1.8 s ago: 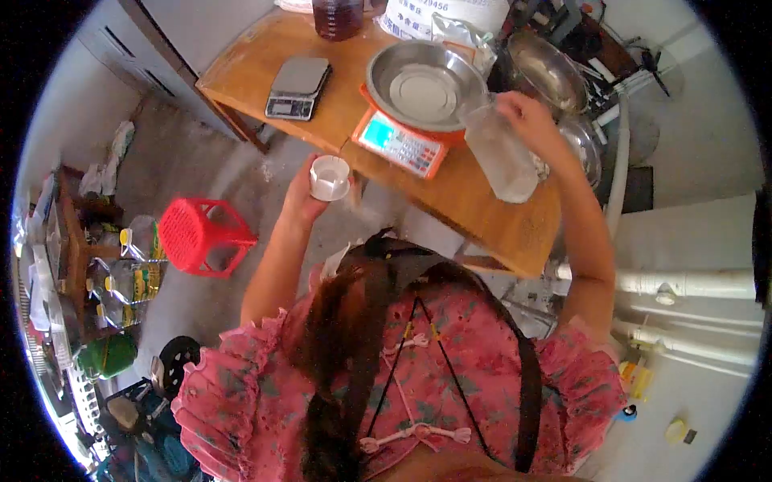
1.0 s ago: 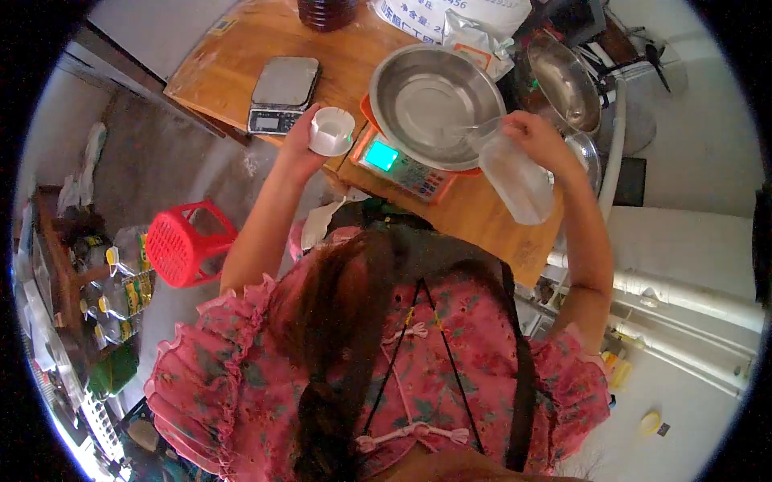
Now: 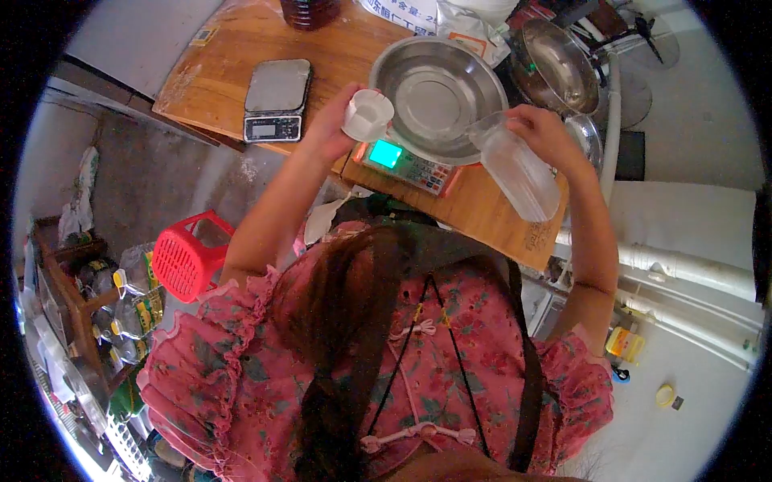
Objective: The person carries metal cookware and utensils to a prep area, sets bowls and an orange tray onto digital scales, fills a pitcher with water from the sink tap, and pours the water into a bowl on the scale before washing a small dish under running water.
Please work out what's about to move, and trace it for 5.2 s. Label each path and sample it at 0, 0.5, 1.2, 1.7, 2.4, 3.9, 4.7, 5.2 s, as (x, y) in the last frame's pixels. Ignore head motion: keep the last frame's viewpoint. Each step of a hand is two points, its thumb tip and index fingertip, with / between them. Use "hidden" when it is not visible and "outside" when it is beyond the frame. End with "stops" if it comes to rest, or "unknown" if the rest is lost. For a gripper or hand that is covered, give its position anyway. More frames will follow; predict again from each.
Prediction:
small white plastic cup: (368, 116) (368, 115) (376, 85) (371, 87) (375, 83) (380, 48) (419, 58) (413, 61)
left hand: (355, 84)/(377, 91) (354, 85)/(376, 90) (355, 61)/(390, 65) (351, 64)/(378, 65) (355, 57)/(375, 52) (371, 21)/(383, 6) (420, 32)/(431, 18) (410, 34)/(424, 21)
right hand: (510, 124)/(510, 117) (515, 127)/(515, 119) (553, 127)/(551, 114) (522, 125)/(523, 117) (538, 120)/(535, 107) (512, 121)/(512, 111) (522, 125)/(522, 113) (515, 124)/(516, 118)

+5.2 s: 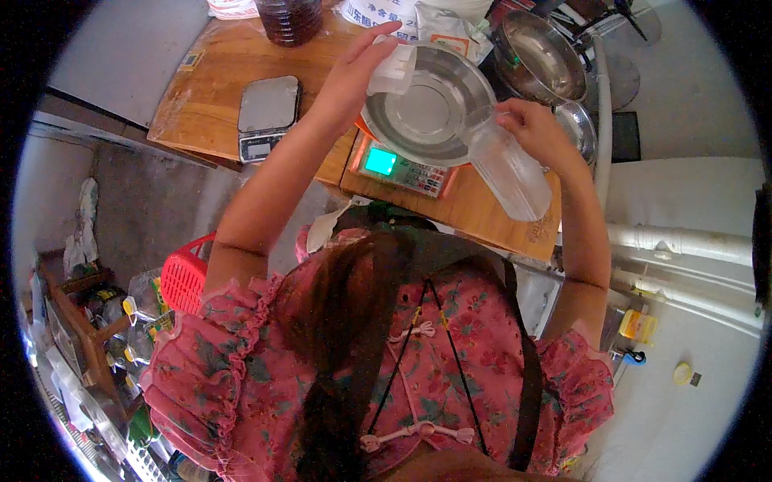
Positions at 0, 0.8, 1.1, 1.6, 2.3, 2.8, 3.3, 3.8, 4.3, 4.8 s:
small white plastic cup: (393, 69) (396, 72) (448, 58) (497, 93) (449, 62) (424, 62) (480, 83) (476, 101) (403, 74) (194, 53)
clear plastic pitcher: (508, 166) (510, 166) (502, 149) (491, 149) (499, 164) (504, 165) (495, 143) (482, 145) (421, 109) (203, 83)
left hand: (387, 42)/(399, 28) (393, 48)/(404, 32) (452, 54)/(456, 31) (514, 117)/(535, 77) (466, 58)/(471, 33) (438, 53)/(445, 29) (505, 91)/(511, 54) (492, 120)/(505, 82) (407, 106)/(436, 43) (194, 67)/(188, 39)
right hand: (501, 119)/(502, 112) (508, 119)/(510, 112) (533, 122)/(527, 103) (535, 123)/(542, 85) (512, 125)/(510, 110) (499, 120)/(500, 109) (535, 112)/(530, 93) (510, 108)/(521, 69) (448, 83)/(457, 33) (489, 141)/(496, 138)

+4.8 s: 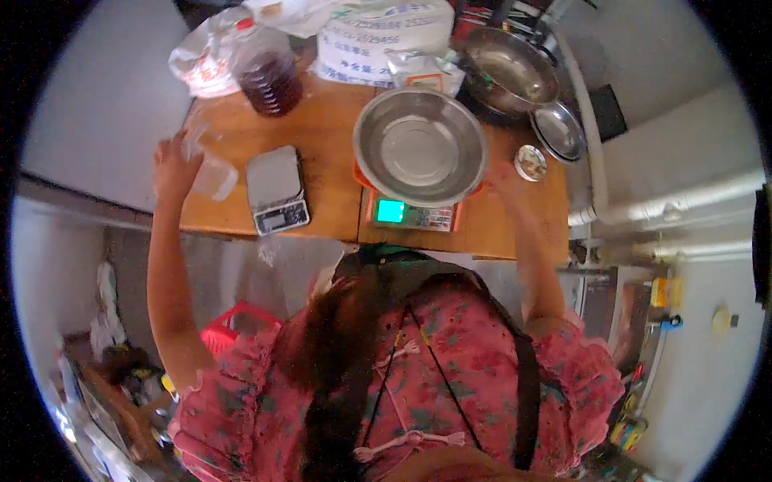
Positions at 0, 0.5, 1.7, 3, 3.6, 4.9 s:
small white plastic cup: (193, 142) (185, 159) (182, 170) stops
stainless steel bowl: (420, 146) (427, 142) (562, 84) (542, 67) (555, 64) (576, 53)
left hand: (197, 157)/(184, 130) (193, 164)/(181, 147) (213, 221)/(189, 209) (242, 279)/(216, 268) (242, 246)/(227, 240) (260, 181)/(266, 184)
right hand: (486, 170)/(491, 164) (463, 179)/(459, 182) (588, 123)/(583, 123) (561, 87)/(556, 89) (574, 81)/(571, 81) (584, 78)/(603, 80)

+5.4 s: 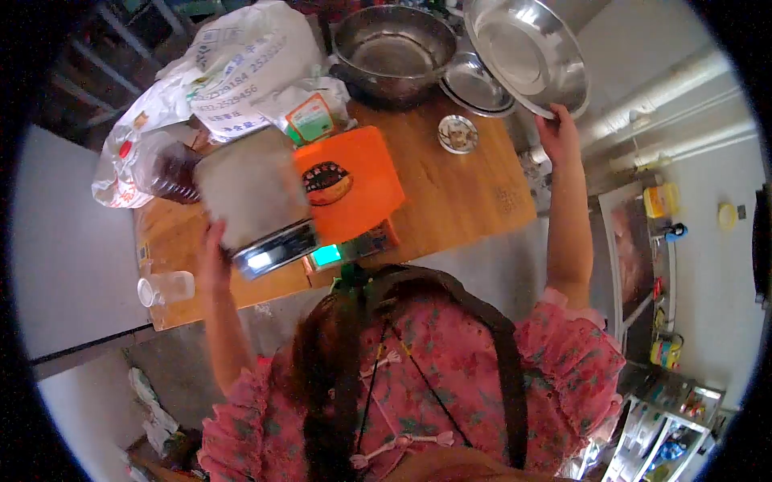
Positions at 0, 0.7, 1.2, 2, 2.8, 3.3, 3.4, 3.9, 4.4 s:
stainless steel bowl: (527, 54) (489, 205) (474, 200) (485, 196) stops
small silver and black digital scale: (257, 202) (431, 218) (438, 212) (447, 204) stops
orange plastic tray: (344, 183) (344, 183) (344, 183) (325, 188) (220, 228) (222, 226) (224, 226) (217, 222) (212, 221)
orange digital scale with keypad: (351, 248) (351, 248) (351, 248) (351, 246) (248, 278) (247, 280) (249, 280) (245, 273) (261, 258)
silver foil bag with orange label: (306, 112) (306, 112) (306, 112) (306, 112) (306, 112) (306, 112) (306, 112) (306, 112) (287, 126)
left hand: (218, 222)/(221, 212) (441, 209)/(441, 211) (406, 227)/(412, 228) (270, 212)/(281, 206) (177, 255)/(188, 248) (180, 256)/(191, 248) (180, 259)/(188, 253) (198, 188)/(195, 179) (261, 131)/(262, 135)
right hand: (554, 104)/(548, 104) (525, 238)/(521, 237) (506, 232)/(500, 230) (377, 155)/(376, 165) (254, 192)/(252, 197) (262, 255)/(259, 246) (262, 252)/(262, 244) (257, 247)/(257, 230) (364, 91)/(364, 87)

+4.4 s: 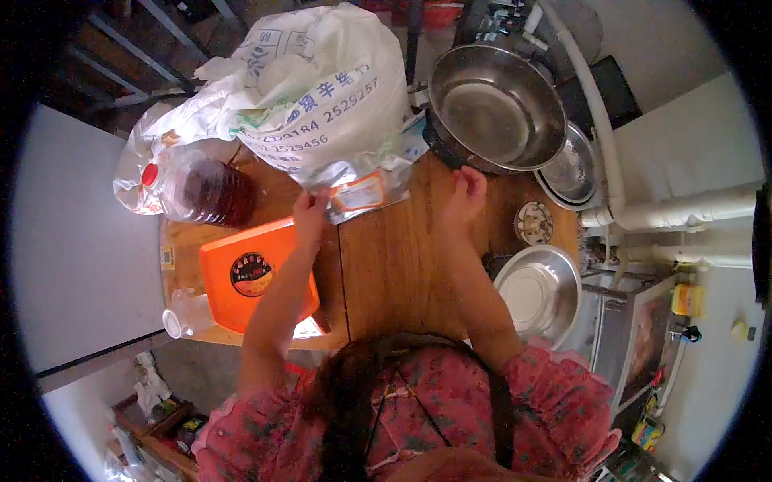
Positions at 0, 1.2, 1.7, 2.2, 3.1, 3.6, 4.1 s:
silver foil bag with orange label: (358, 187) (332, 191) stops
left hand: (327, 189)/(327, 193) (306, 193)/(289, 170) (307, 201)/(292, 180) (297, 206)/(280, 186) (316, 191)/(300, 167) (316, 211)/(296, 183) (315, 236)/(288, 207)
right hand: (463, 176)/(464, 170) (408, 144)/(409, 133) (415, 83)/(408, 88) (421, 73)/(411, 75) (409, 53)/(425, 60) (405, 46)/(416, 58) (421, 25)/(420, 35)

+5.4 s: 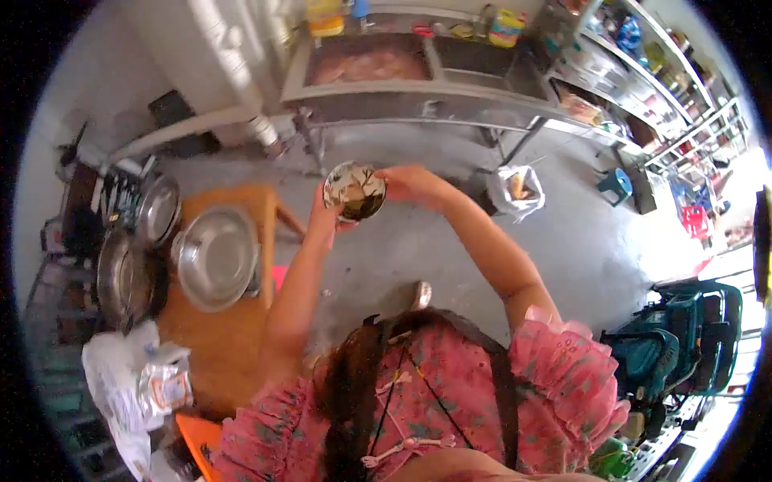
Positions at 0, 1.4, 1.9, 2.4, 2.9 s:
small patterned bowl with dark residue: (355, 192) (487, 54) (486, 48) (491, 57) (488, 54)
left hand: (343, 206)/(330, 182) (479, 49)/(476, 50) stops
right hand: (386, 172)/(374, 176) (482, 30)/(482, 27) (488, 46)/(485, 40) (487, 58)/(486, 56) (486, 50)/(486, 53)

